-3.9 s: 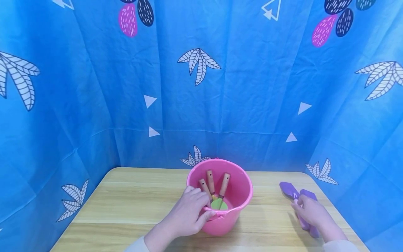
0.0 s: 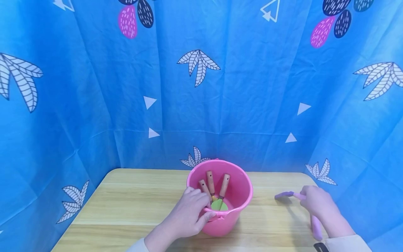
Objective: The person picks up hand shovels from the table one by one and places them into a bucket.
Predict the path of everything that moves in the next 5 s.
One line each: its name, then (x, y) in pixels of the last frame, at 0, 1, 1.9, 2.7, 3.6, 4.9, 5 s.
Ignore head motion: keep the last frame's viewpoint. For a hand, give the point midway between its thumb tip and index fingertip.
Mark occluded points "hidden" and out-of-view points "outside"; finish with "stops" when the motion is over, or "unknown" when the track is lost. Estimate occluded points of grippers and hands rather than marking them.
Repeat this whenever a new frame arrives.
purple shovel with pink handle: (295, 195) (295, 194) (297, 196) (299, 198) (300, 194) (304, 186) (305, 185)
right hand: (298, 198) (296, 193) (302, 190) (301, 189) (303, 185) (306, 179) (306, 177)

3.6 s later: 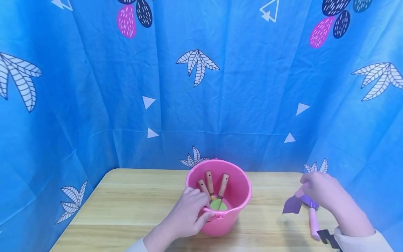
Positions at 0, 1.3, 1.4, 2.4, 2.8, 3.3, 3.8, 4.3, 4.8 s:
purple shovel with pink handle: (298, 195) (303, 187) (304, 186) (297, 178) (294, 173) (288, 170) (278, 166) (269, 162) (252, 162)
right hand: (302, 185) (304, 179) (305, 177) (299, 170) (296, 165) (292, 161) (280, 157) (269, 152) (252, 154)

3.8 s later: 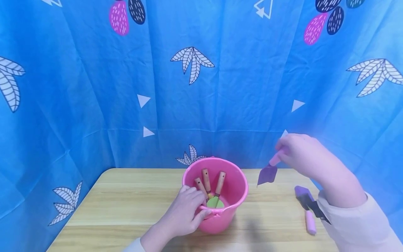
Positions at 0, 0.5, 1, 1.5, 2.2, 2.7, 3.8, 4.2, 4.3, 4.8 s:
purple shovel with pink handle: (273, 163) (265, 159) (248, 159) (238, 166) (229, 186) (228, 191) (225, 194) (224, 193) stops
right hand: (275, 154) (264, 150) (248, 152) (238, 159) (228, 178) (229, 182) (224, 185) (225, 178) (225, 177) (225, 173)

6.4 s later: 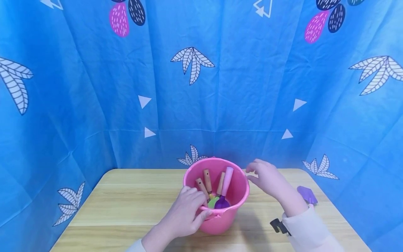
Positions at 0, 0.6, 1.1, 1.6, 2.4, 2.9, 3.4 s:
right hand: (245, 176) (264, 181) (276, 186) (285, 191) (300, 204) (305, 210) (309, 214)

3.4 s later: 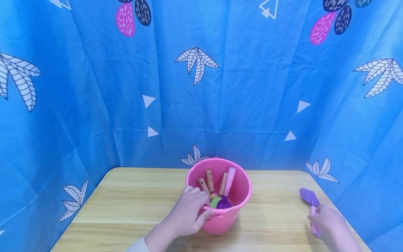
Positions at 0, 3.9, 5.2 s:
purple shovel with pink handle: (314, 209) (305, 200) (300, 198)
right hand: (311, 215) (307, 203) (301, 194)

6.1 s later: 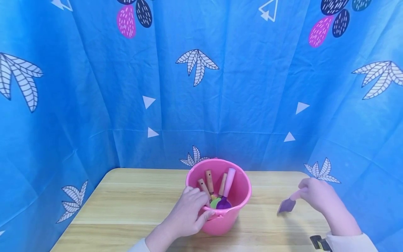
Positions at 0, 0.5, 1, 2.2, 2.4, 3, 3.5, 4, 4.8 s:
purple shovel with pink handle: (294, 197) (291, 199) (290, 195) (292, 171) (291, 167) (284, 157) (274, 153) (264, 152) (249, 158)
right hand: (295, 191) (296, 190) (295, 183) (298, 162) (296, 157) (290, 144) (278, 139) (267, 138) (251, 148)

